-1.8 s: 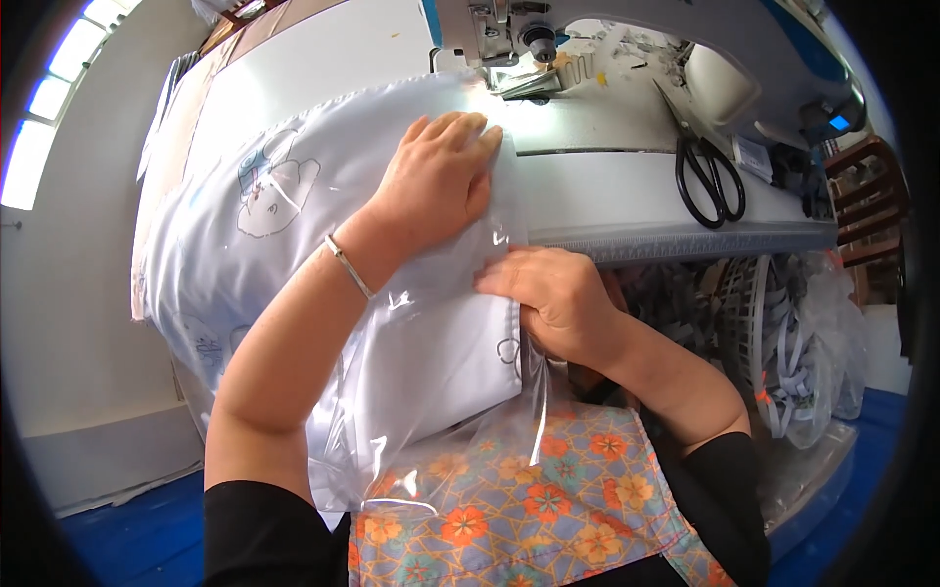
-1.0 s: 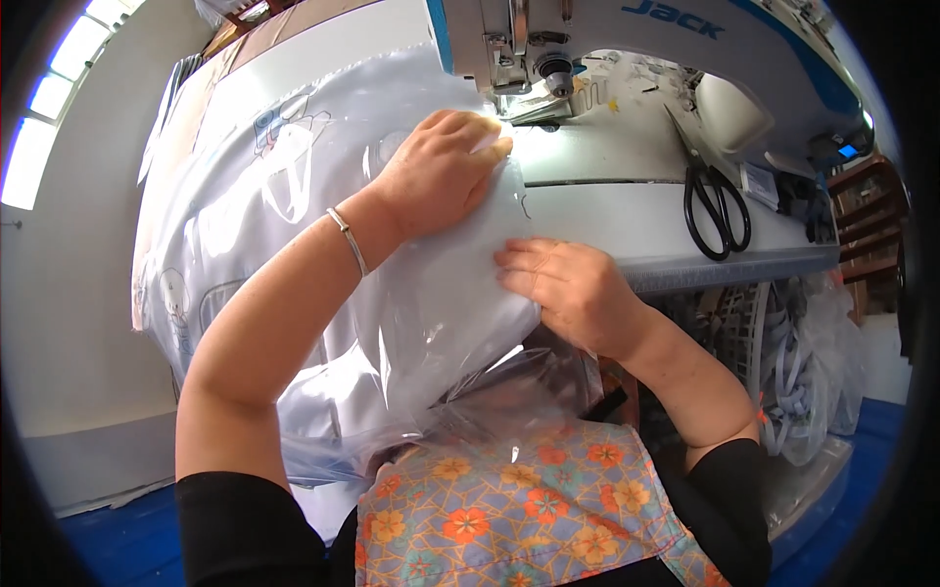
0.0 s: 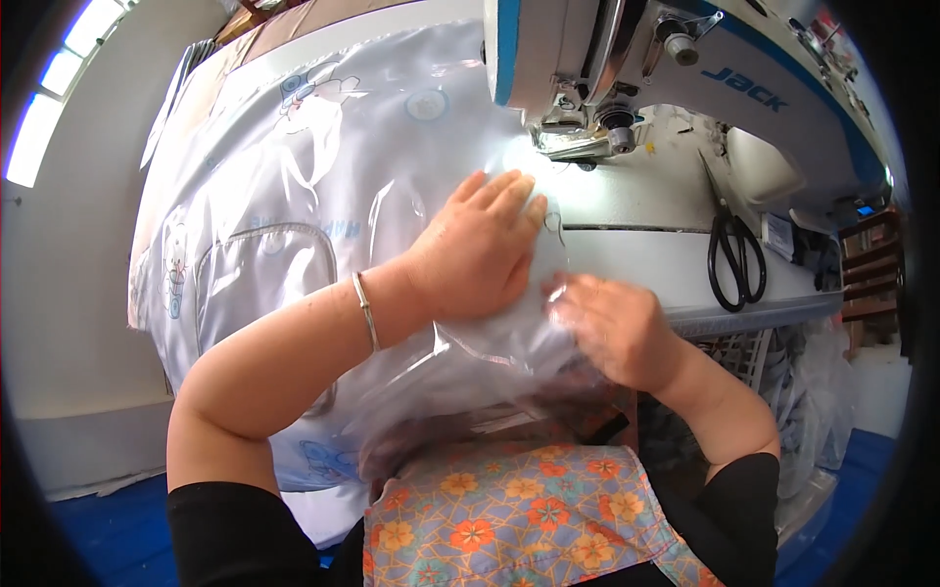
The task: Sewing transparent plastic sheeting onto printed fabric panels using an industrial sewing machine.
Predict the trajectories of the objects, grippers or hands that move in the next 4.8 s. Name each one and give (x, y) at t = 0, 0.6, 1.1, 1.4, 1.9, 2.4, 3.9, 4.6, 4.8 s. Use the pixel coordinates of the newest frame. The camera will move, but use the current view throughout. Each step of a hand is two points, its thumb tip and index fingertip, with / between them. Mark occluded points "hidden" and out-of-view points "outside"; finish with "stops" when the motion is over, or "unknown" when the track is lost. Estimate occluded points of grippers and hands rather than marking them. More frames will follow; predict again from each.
white printed fabric panel: (352, 235) (373, 237) (384, 262) (356, 265) (344, 259) (353, 253) (346, 242) (347, 245) (351, 220)
transparent plastic sheet: (382, 242) (383, 256) (400, 289) (377, 291) (411, 329) (410, 334) (424, 312) (426, 306) (423, 289)
left hand: (521, 250)/(541, 201) (491, 327)/(525, 243) (485, 289)/(505, 262) (470, 276)/(489, 254) (522, 265)/(524, 250) (535, 241)/(525, 238) (534, 200)/(535, 181) (508, 198)/(538, 180) (519, 207)/(531, 179)
right hand: (580, 326)/(557, 308) (686, 338)/(682, 329) (769, 360)/(769, 352) (807, 334)/(806, 335) (408, 333)/(395, 309) (504, 273)/(503, 212) (467, 257)/(473, 211) (559, 302)/(539, 288) (559, 268)/(536, 252)

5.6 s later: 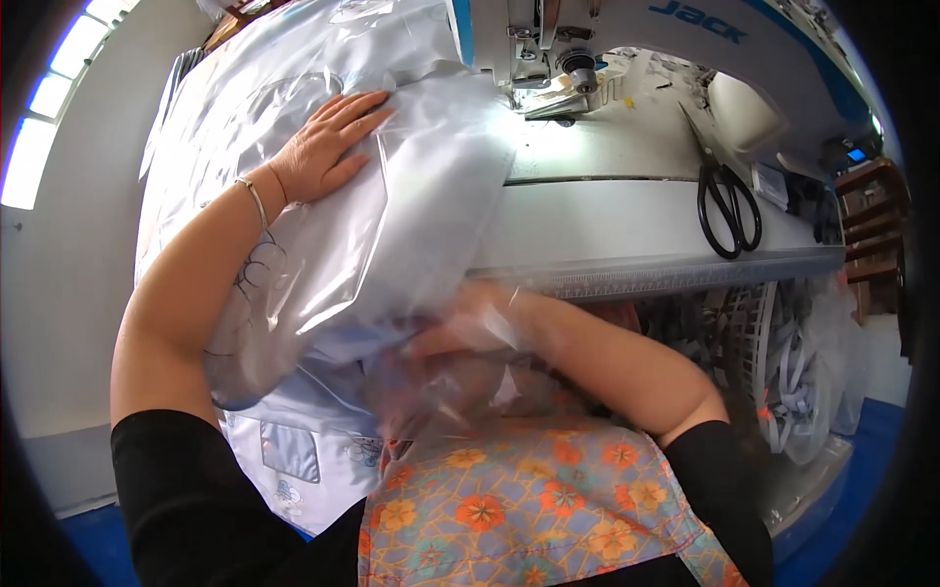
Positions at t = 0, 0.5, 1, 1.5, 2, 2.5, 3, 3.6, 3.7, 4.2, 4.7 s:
white printed fabric panel: (338, 220) (352, 228) (360, 268) (362, 250) (363, 174) (350, 218) (341, 196) (258, 304) (258, 304) (258, 304) (339, 275)
transparent plastic sheet: (374, 242) (389, 259) (395, 280) (392, 255) (390, 224) (389, 237) (414, 246) (467, 365) (462, 386) (332, 221) (343, 181)
left hand: (359, 155)/(389, 108) (350, 149)/(377, 105) (460, 397)/(488, 316) (533, 312)/(529, 215) (498, 234)/(524, 162) (518, 353)/(536, 241) (485, 325)/(508, 240) (318, 366)/(404, 281) (310, 305)/(406, 230) (206, 405)/(170, 380) (487, 258)/(474, 238)
right hand: (413, 342)/(383, 325) (479, 394)/(466, 377) (480, 407)/(470, 402) (501, 413)/(487, 389) (509, 319)/(496, 311) (504, 381)/(489, 361) (572, 326)/(562, 295) (521, 556)/(529, 563) outside (501, 346)/(491, 337) (451, 417)/(439, 390)

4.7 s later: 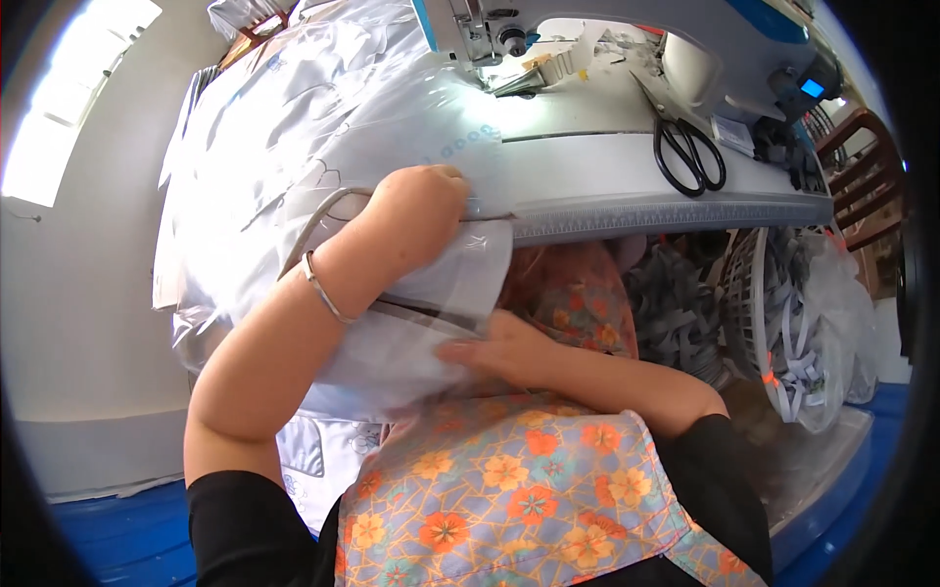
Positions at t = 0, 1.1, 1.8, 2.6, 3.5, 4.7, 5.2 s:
white printed fabric panel: (331, 191) (335, 156) (331, 136) (358, 134) (371, 118) (338, 152) (308, 139)
transparent plastic sheet: (345, 161) (346, 155) (332, 145) (350, 133) (359, 128) (315, 144) (288, 118)
left hand: (464, 211)/(453, 196) (496, 153)/(479, 155) (485, 152)/(482, 130) (491, 144)/(495, 111) (485, 148)/(492, 109) (477, 170)/(493, 120) (484, 166)/(498, 122)
right hand: (431, 348)/(425, 336) (462, 299)/(447, 297) (414, 239)/(395, 238) (466, 294)/(444, 307) (517, 252)/(494, 246) (556, 247)/(553, 255) (587, 247)/(572, 245)

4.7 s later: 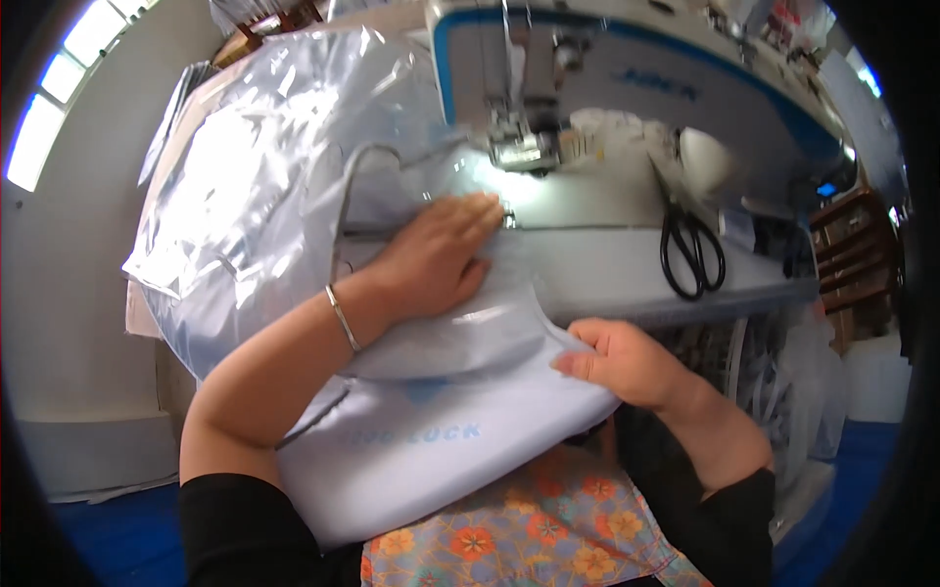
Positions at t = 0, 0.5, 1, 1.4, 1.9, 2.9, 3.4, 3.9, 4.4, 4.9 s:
white printed fabric panel: (338, 257) (303, 220) (318, 244) (354, 249) (566, 393) (566, 393) (371, 306) (336, 278) (319, 297) (339, 288)
transparent plastic sheet: (308, 220) (274, 180) (305, 195) (320, 173) (587, 345) (587, 345) (393, 260) (329, 202) (325, 237) (361, 234)
light grey fabric strap: hidden hidden hidden hidden (818, 386) (564, 285) hidden hidden hidden hidden
left hand: (478, 260)/(502, 207) (485, 254)/(506, 208) (477, 240)/(493, 196) (463, 243)/(481, 211) (680, 322)/(712, 263) (596, 163)/(638, 178) (314, 350)/(338, 333) (471, 203)/(471, 201) (482, 205)/(483, 196) (480, 205)/(482, 203)
right hand: (554, 365)/(548, 366) (581, 355)/(565, 345) (736, 446)/(749, 437) (764, 444)/(767, 443) (851, 396)/(848, 390) (717, 166)/(672, 196) (559, 270)/(537, 252) (518, 322)/(505, 285) (501, 206)/(477, 174) (520, 301)/(500, 283)

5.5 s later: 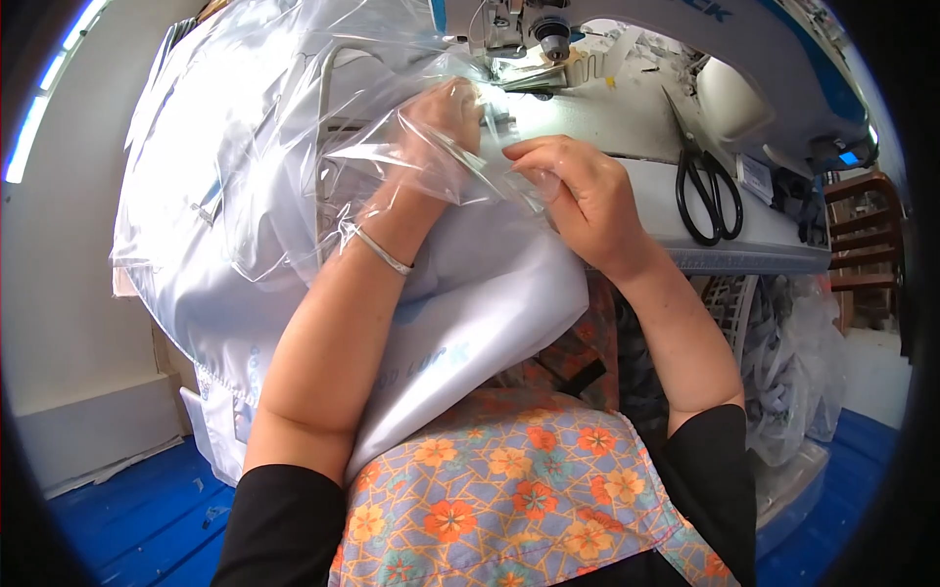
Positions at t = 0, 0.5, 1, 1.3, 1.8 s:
white printed fabric panel: (323, 220) (313, 224) (325, 198) (308, 214) (311, 210)
transparent plastic sheet: (338, 154) (312, 166) (314, 142) (295, 162) (297, 159)
left hand: (474, 109)/(470, 102) (464, 130)/(468, 111) (564, 249)/(588, 205) (472, 141)/(483, 122) (485, 149)/(490, 117)
right hand: (535, 168)/(518, 152) (507, 164)/(498, 149) (488, 182)/(474, 164) (540, 199)/(513, 169) (535, 204)/(518, 191)

